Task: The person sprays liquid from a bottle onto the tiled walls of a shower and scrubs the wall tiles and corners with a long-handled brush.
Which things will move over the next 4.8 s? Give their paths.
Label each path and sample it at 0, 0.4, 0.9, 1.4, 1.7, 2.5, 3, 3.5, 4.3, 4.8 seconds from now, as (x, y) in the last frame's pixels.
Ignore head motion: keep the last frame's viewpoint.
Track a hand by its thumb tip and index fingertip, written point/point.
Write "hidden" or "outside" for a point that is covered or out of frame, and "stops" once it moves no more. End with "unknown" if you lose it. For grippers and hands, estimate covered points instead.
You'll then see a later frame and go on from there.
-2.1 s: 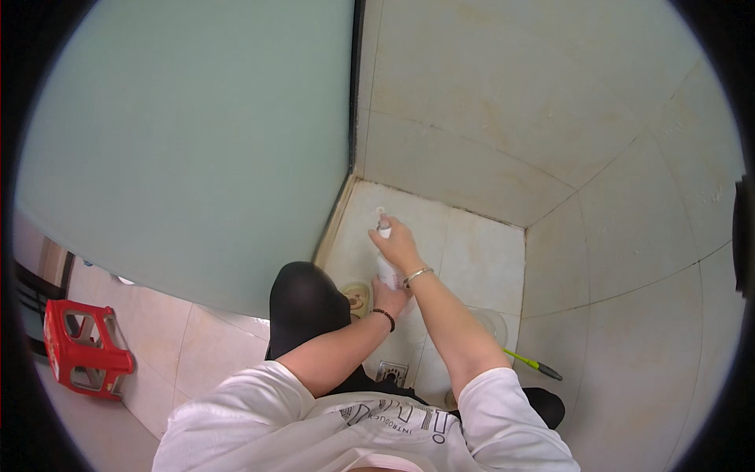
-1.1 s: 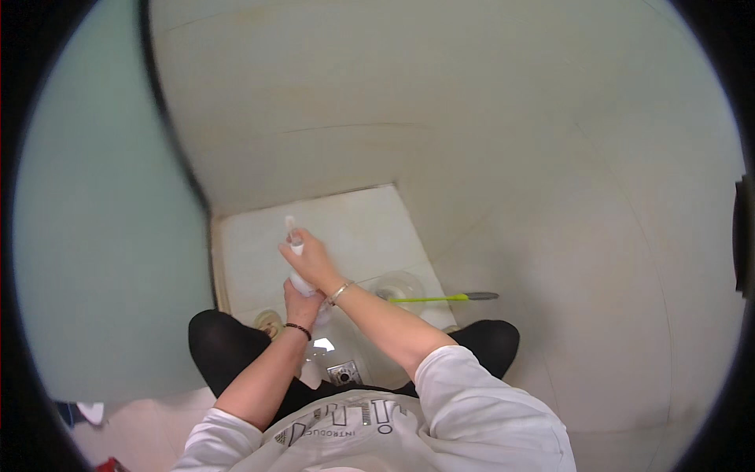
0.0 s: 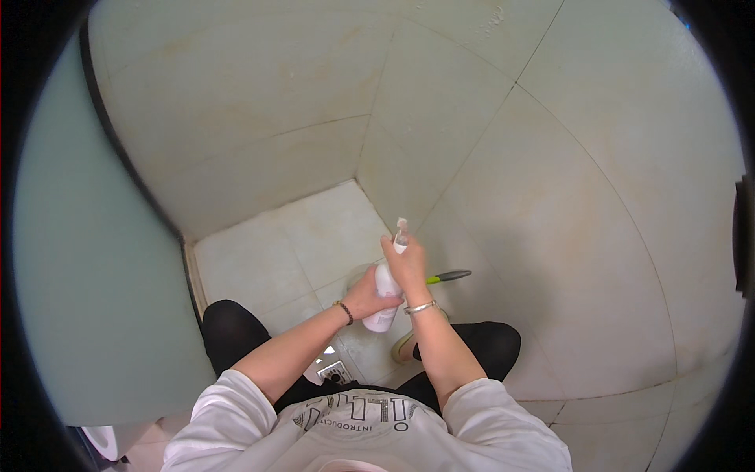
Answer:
white spray bottle: (387, 278) (373, 264) (375, 280) (408, 284) (415, 298) (492, 209) (505, 189) (523, 177) (432, 288) (405, 289)
left hand: (399, 299)/(386, 267) (387, 288)/(367, 256) (388, 300)/(371, 271) (407, 311)/(397, 277) (414, 324)/(406, 288) (490, 242)/(486, 187) (503, 226)/(495, 167) (518, 214)/(505, 152) (436, 313)/(425, 276) (415, 313)/(400, 274)
right hand: (384, 237)/(394, 238) (371, 225)/(381, 226) (373, 240)/(382, 241) (416, 251)/(423, 252) (426, 265)/(435, 266) (520, 169)/(527, 168) (531, 141)/(538, 143) (550, 130)/(557, 134) (440, 253)/(448, 253) (411, 256)/(421, 253)

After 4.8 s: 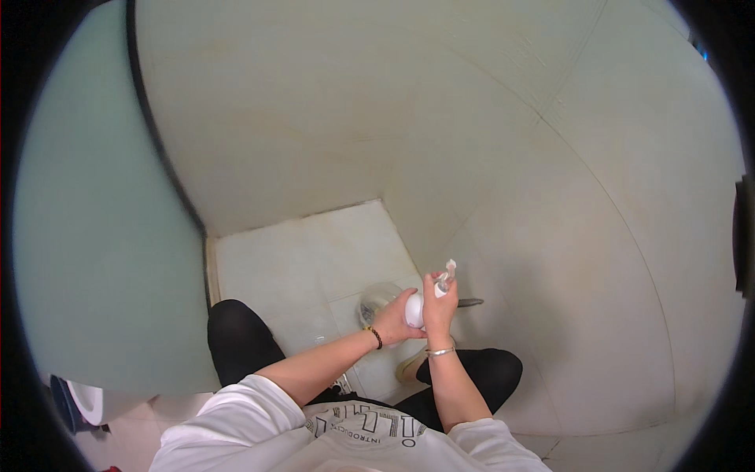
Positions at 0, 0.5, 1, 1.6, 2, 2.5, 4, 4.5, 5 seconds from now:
white spray bottle: (419, 307) (397, 294) (383, 298) (347, 259) (336, 243) (339, 243) (353, 246) (338, 249) (337, 254)
left hand: (426, 331)/(416, 291) (403, 314)/(393, 276) (388, 321)/(382, 282) (368, 281)/(342, 243) (358, 254)/(329, 233) (359, 251)/(331, 235) (360, 269)/(341, 249) (350, 261)/(326, 243) unknown
right hand: (428, 275)/(438, 273) (403, 294)/(423, 260) (388, 299)/(407, 264) (343, 229)/(354, 217) (321, 206)/(333, 203) (321, 206)/(332, 206) (342, 214)/(353, 219) (327, 217)/(338, 222) (321, 224)/(329, 228)

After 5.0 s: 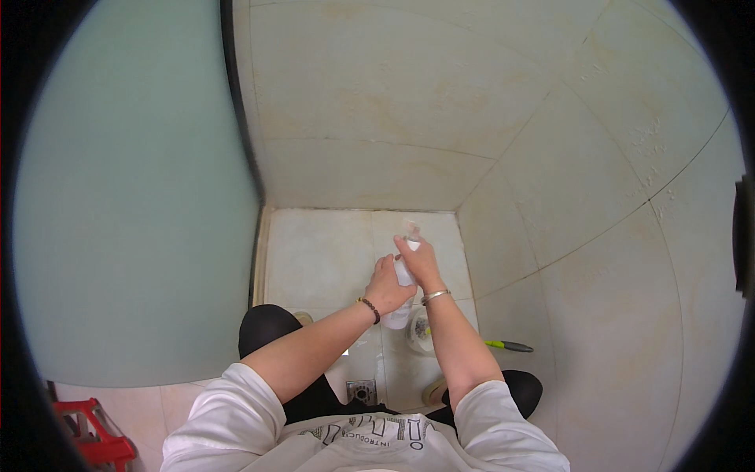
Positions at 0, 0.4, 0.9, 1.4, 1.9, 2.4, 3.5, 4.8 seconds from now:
white spray bottle: (405, 270) (400, 273) (424, 279) (434, 289) (427, 264) (407, 253) (384, 235) (396, 234)
green long-handled brush: (487, 342) (487, 342) (487, 342) (487, 342) (472, 335) (464, 335) (480, 337) (445, 357)
right hand: (398, 236)/(403, 240) (382, 238)/(391, 238) (433, 245)/(437, 241) (449, 305)/(466, 278) (507, 346)/(510, 338) (496, 337)/(498, 336) (499, 357)/(506, 354) (440, 380)/(441, 386)

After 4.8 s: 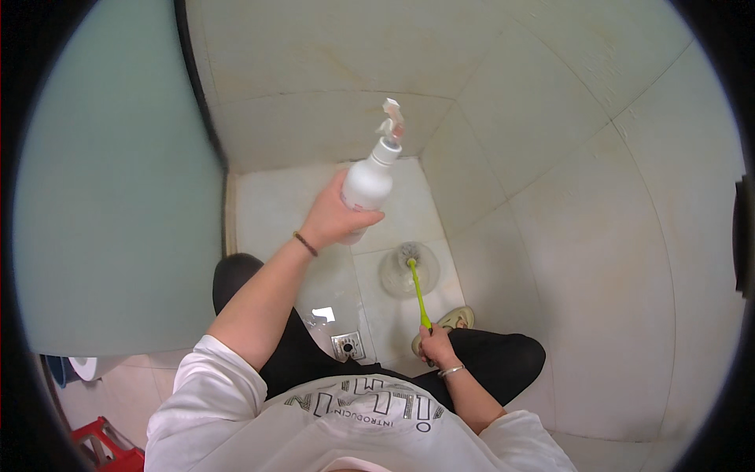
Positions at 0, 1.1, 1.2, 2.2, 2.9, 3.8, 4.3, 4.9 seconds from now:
white spray bottle: (369, 182) (379, 195) (379, 198) (306, 158) (309, 153) (307, 152) (306, 152) (300, 154)
green long-handled brush: (421, 301) (401, 268) (400, 262) (357, 100) (338, 31) (443, 58) (464, 58) (465, 81)
left hand: (381, 212)/(365, 170) (387, 220)/(367, 174) (387, 221)/(368, 175) (337, 177)/(299, 152) (336, 165)/(296, 150) unknown
right hand: (420, 324)/(421, 330) (417, 286)/(425, 276) (411, 285)/(419, 274) (367, 162)/(374, 148) (375, 94)/(378, 71) (428, 97)/(443, 84) (439, 90)/(452, 80) (442, 109)/(453, 102)

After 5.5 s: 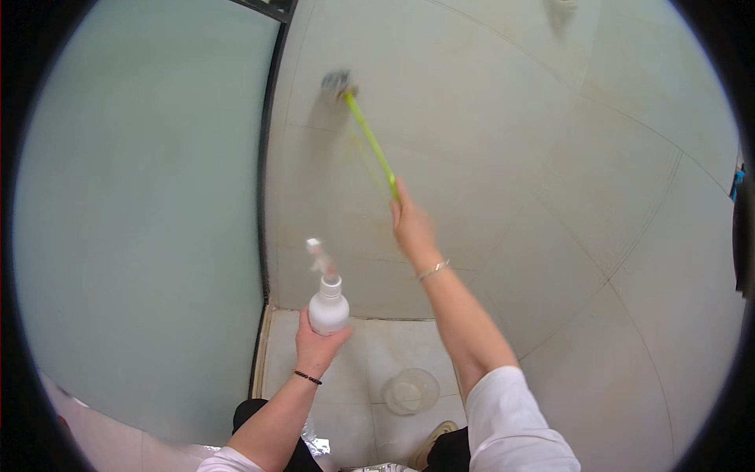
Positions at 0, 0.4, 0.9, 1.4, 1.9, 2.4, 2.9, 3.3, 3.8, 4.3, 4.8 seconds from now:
green long-handled brush: (374, 144) (347, 239) (329, 248) (325, 213) (335, 223) (345, 230) (370, 216) (365, 249) (386, 252) (422, 246) (424, 267)
right hand: (392, 202)/(398, 178) (380, 265)/(376, 244) (360, 278)/(355, 257) (347, 269)/(349, 248) (368, 276)/(364, 256) (382, 278)/(378, 259) (399, 273)/(397, 251) (403, 286)/(397, 266) (424, 296)/(421, 276) (448, 295)/(449, 274) (435, 311)/(443, 294)

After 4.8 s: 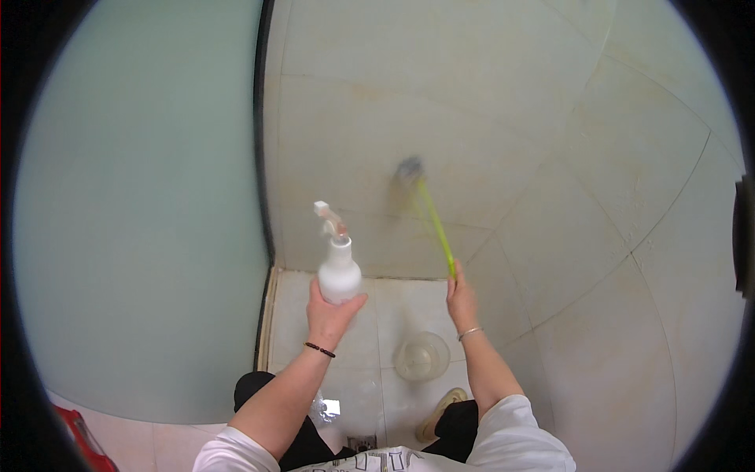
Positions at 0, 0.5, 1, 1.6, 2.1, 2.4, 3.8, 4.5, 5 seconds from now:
green long-handled brush: (439, 228) (387, 232) (444, 203) (453, 188) (491, 185) (503, 197) (405, 226) (498, 208) (560, 155)
right hand: (449, 275)/(458, 257) (409, 278)/(419, 259) (438, 246)/(453, 232) (446, 238)/(461, 221) (468, 220)/(482, 208) (485, 216)/(493, 214) (428, 273)/(433, 253) (478, 225)/(486, 223) (545, 171)/(556, 165)

